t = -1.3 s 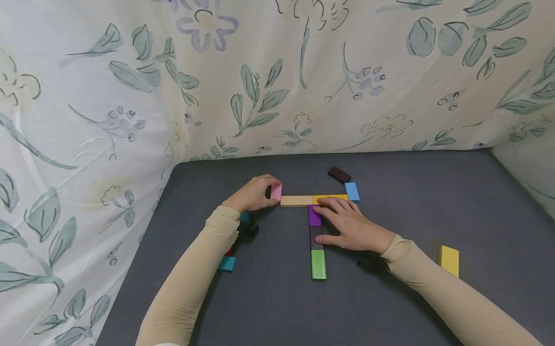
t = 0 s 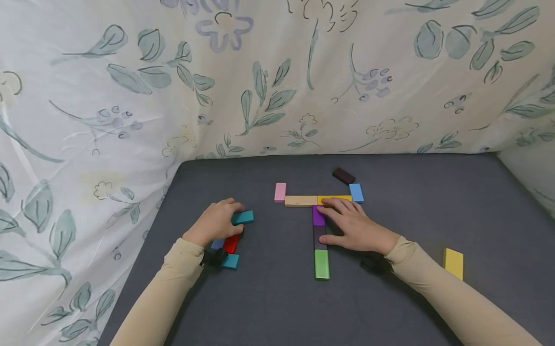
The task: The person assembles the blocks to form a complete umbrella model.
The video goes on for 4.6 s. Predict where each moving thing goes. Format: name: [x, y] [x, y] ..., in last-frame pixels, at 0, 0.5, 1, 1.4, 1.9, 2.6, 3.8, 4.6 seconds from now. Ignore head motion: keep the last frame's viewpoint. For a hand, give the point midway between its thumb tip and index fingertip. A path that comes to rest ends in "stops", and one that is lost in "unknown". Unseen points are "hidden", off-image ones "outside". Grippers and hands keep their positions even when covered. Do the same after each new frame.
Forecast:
teal block: [243, 217] [242, 217] [254, 193] [271, 179] [285, 169] [290, 174] [292, 177] [293, 179]
left hand: [245, 219] [244, 219] [254, 197] [271, 181] [286, 172] [290, 176] [292, 179] [293, 181]

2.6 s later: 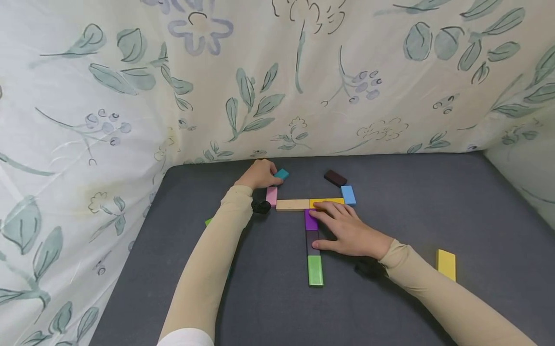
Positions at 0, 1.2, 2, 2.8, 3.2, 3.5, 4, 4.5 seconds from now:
teal block: [281, 176] [283, 179] [285, 182] [285, 187] stops
bright green block: [208, 222] [208, 222] [208, 222] [208, 222] [208, 222] [208, 222] [208, 222] [213, 234]
left hand: [281, 178] [283, 181] [284, 183] [302, 199] [307, 220] [304, 229] [271, 232] [221, 227]

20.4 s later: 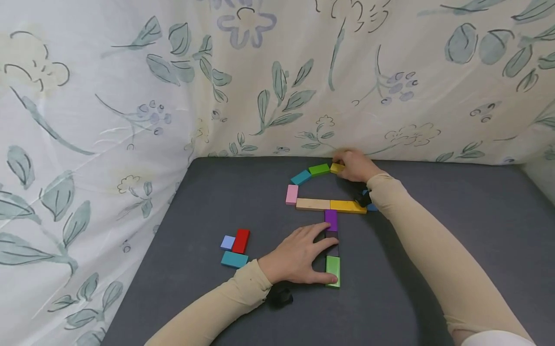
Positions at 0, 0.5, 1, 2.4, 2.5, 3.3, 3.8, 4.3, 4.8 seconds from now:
right hand: [337, 167] [334, 165] [335, 166] [347, 170] [347, 171] [352, 177] [341, 209] [335, 224] [331, 231]

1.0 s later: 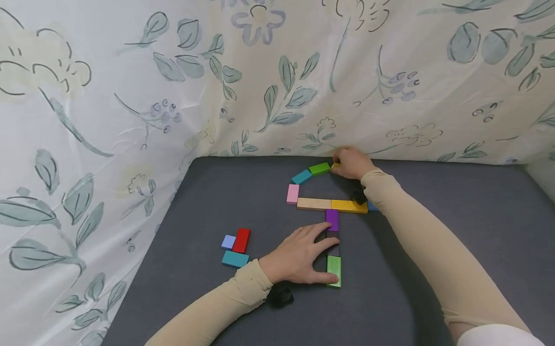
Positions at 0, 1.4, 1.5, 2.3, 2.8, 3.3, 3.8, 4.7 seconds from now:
right hand: [336, 166] [348, 171] [348, 171] [353, 177] [342, 210] [336, 225] [333, 232] [331, 232]

